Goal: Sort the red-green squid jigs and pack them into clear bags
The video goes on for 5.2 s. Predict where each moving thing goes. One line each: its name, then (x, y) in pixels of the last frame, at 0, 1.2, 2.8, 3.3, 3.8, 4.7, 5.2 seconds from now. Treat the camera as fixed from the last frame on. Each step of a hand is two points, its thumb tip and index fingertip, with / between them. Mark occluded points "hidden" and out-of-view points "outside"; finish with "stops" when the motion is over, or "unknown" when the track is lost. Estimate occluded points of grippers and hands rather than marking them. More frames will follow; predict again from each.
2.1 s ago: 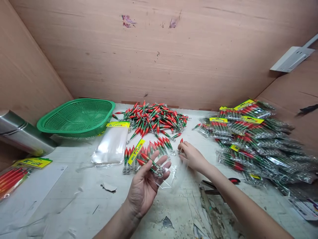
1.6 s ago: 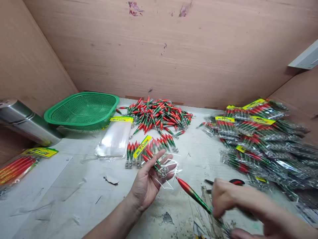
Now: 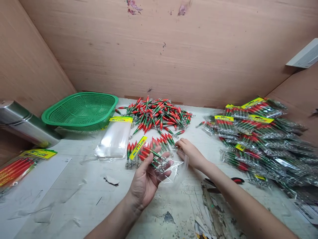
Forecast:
clear bag with yellow header: (155, 160) (158, 164) (157, 162) (160, 164) (164, 164) (166, 173) (172, 180)
red-green squid jig: (157, 155) (160, 162) (159, 157) (162, 161) (164, 163) (168, 174) (172, 178)
red-green squid jig: (171, 141) (169, 161) (163, 155) (166, 160) (169, 162) (172, 172) (177, 176)
red-green squid jig: hidden (169, 140) (197, 183) (174, 162) (177, 163) (180, 172) (182, 174)
left hand: (153, 154)/(158, 148) (161, 160)/(168, 158) (156, 157)/(162, 151) (162, 160)/(168, 158) (169, 165)/(174, 166) (177, 171)/(173, 167) (179, 174)/(179, 176)
right hand: (180, 151)/(176, 149) (197, 178)/(185, 175) (229, 207)/(225, 198) (199, 184)/(188, 178) (197, 178)/(193, 178) (195, 192)/(193, 193) (197, 193)/(195, 197)

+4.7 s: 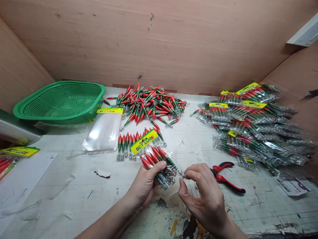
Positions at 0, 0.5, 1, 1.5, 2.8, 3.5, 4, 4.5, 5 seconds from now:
clear bag with yellow header: (158, 163) (164, 169) (167, 171) (166, 166) (176, 162) (180, 170) (181, 172) (180, 172) (190, 169)
red-green squid jig: (159, 164) (164, 167) (167, 168) (166, 165) (175, 162) (180, 169) (180, 171) (180, 172) (190, 172)
red-green squid jig: (163, 161) (168, 165) (171, 168) (170, 164) (180, 163) (184, 170) (184, 172) (184, 172) (196, 173)
red-green squid jig: (170, 162) (172, 163) (176, 166) (176, 164) (185, 163) (191, 170) (192, 173) (192, 173) (208, 175)
left hand: (168, 161)/(165, 157) (171, 163)/(171, 165) (175, 175)/(175, 173) (175, 172)/(173, 167) (168, 179)/(158, 155) (167, 199)/(174, 202) (170, 183)/(169, 192) (168, 175)/(168, 178) (191, 179)/(183, 171)
right hand: (186, 179)/(183, 180) (188, 180)/(186, 183) (179, 185)/(178, 186) (179, 184)/(178, 190) (265, 195)/(268, 199) (201, 208)/(192, 204) (197, 189)/(194, 197) (193, 182)/(194, 186) (197, 190)/(199, 180)

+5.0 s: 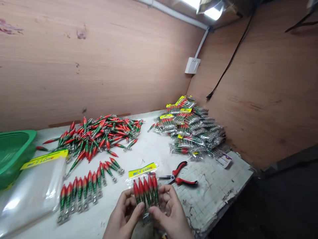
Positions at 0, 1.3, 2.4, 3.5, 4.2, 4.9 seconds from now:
clear bag with yellow header: (146, 189) (163, 180) hidden hidden hidden hidden
clear bag with yellow header: hidden hidden (34, 190) (70, 199) (89, 197) (93, 201)
red-green squid jig: (147, 192) (164, 180) hidden hidden hidden hidden
red-green squid jig: (152, 190) (168, 177) hidden hidden hidden hidden
red-green squid jig: (156, 188) (172, 175) hidden hidden hidden hidden
red-green squid jig: (108, 158) (108, 158) (108, 158) (120, 211) (101, 200) (110, 199)
left hand: (144, 200)/(142, 195) (149, 180)/(154, 180) (5, 196)/outside (79, 192)/(76, 191) (82, 194)/(101, 184) (87, 195)/(106, 183)
right hand: (151, 209)/(159, 195) (178, 177)/(176, 173) (166, 165)/(167, 161) (136, 215)/(134, 207) (114, 219)/(98, 221) (126, 204)/(116, 210)

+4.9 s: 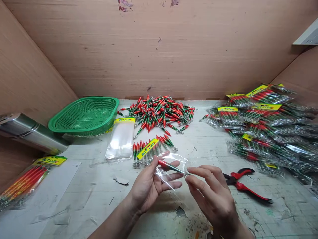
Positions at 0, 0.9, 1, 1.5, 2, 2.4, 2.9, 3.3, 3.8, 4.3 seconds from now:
clear bag with yellow header: (160, 163) (157, 163) (153, 162) (136, 153) (139, 155) (141, 155) (149, 156) (150, 160) (142, 155) (143, 156)
red-green squid jig: (172, 168) (158, 165) (153, 163) (135, 152) (139, 153) (140, 155) (148, 157) (149, 159) (138, 156) (139, 158)
red-green squid jig: (169, 141) (169, 141) (169, 141) (170, 140) (175, 140) (177, 173) (158, 155) (154, 157) (143, 154) (143, 155)
red-green squid jig: (166, 143) (166, 143) (166, 143) (166, 143) (166, 143) (166, 143) (166, 143) (166, 143) (168, 143) (179, 176)
left hand: (158, 157)/(166, 154) (161, 159)/(166, 153) (155, 155)/(162, 149) (137, 146)/(143, 137) (141, 147)/(146, 139) (142, 147)/(148, 141) (150, 152)/(157, 143) (150, 152)/(154, 143) (138, 148)/(146, 140) (141, 147)/(148, 142)
right hand: (193, 180)/(187, 180) (178, 184)/(174, 188) (184, 180)/(179, 182) (180, 150)/(174, 149) (185, 151)/(180, 149) (199, 188)/(193, 186) (176, 169)/(167, 167) (182, 161)/(176, 160) (176, 152)/(172, 153) (207, 195)/(201, 193)

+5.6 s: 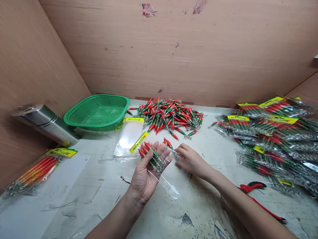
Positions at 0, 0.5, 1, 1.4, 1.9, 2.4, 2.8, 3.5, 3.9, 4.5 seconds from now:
clear bag with yellow header: (153, 159) (151, 158) (157, 159) (158, 159) (151, 157) (142, 153) (146, 154) (153, 159) (155, 159) (158, 159)
red-green squid jig: (148, 161) (146, 160) (152, 162) (153, 164) (146, 161) (137, 156) (141, 158) (147, 163) (149, 164) (152, 166)
red-green squid jig: (152, 158) (150, 157) (155, 160) (156, 160) (149, 157) (140, 153) (144, 155) (150, 160) (152, 161) (156, 163)
red-green squid jig: (155, 155) (153, 154) (159, 157) (160, 158) (152, 154) (143, 148) (146, 151) (153, 156) (155, 158) (159, 160)
red-green squid jig: (171, 147) (203, 163) (172, 161) (169, 159) (155, 150) (145, 144) (149, 147) (157, 153) (159, 155) (163, 158)
red-green squid jig: (166, 143) (166, 143) (166, 143) (166, 143) (166, 143) (170, 145) (191, 178) (168, 156) (169, 161) (170, 156)
left hand: (153, 149)/(157, 144) (152, 149)/(155, 144) (159, 153)/(161, 146) (160, 154)/(163, 147) (151, 149)/(154, 142) (143, 145)/(145, 138) (147, 147)/(150, 141) (154, 150)/(157, 144) (158, 153)/(160, 148) (163, 156)/(166, 151)
right hand: (178, 160)/(174, 155) (223, 181)/(214, 175) (186, 183)/(181, 180) (187, 176)/(179, 171) (184, 154)/(187, 156) (176, 157)/(174, 156) (219, 199)/(214, 192) (190, 175)/(183, 172) (189, 178)/(181, 177) (188, 173)/(183, 171)

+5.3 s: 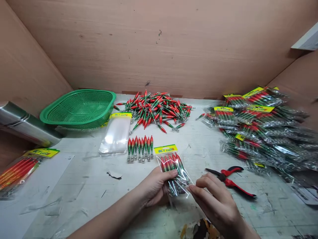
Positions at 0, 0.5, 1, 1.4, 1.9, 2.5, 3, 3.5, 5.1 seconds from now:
clear bag with yellow header: (173, 171) (179, 161) (176, 153) (177, 154) (177, 157) (178, 157) (180, 157) (179, 157) hidden
red-green squid jig: (166, 173) (169, 166) (171, 161) (172, 157) (171, 159) (172, 159) (174, 157) (173, 157) hidden
red-green squid jig: (170, 172) (172, 165) (174, 160) (175, 157) (175, 158) (176, 159) (178, 158) (176, 157) hidden
red-green squid jig: (173, 171) (175, 165) (177, 160) (178, 156) (178, 158) (179, 159) (181, 157) (179, 157) hidden
red-green squid jig: (177, 169) (179, 163) (180, 159) (181, 155) (181, 157) (182, 158) (184, 157) (183, 157) hidden
red-green squid jig: (181, 167) (189, 161) (185, 151) (185, 155) (185, 157) (186, 157) (188, 157) (187, 157) hidden
left hand: (181, 170)/(181, 166) (183, 187)/(190, 167) (176, 170)/(183, 159) (173, 178)/(167, 162) (174, 178)/(166, 164) (165, 178)/(173, 170) (170, 176)/(173, 181) (172, 163)/(171, 169) unknown
right hand: (196, 187)/(190, 191) (193, 176)/(193, 185) (184, 165)/(185, 171) (184, 181)/(183, 185) (174, 188)/(178, 191) (240, 171)/(232, 166) (195, 176)/(192, 182) (191, 165)/(190, 171) unknown

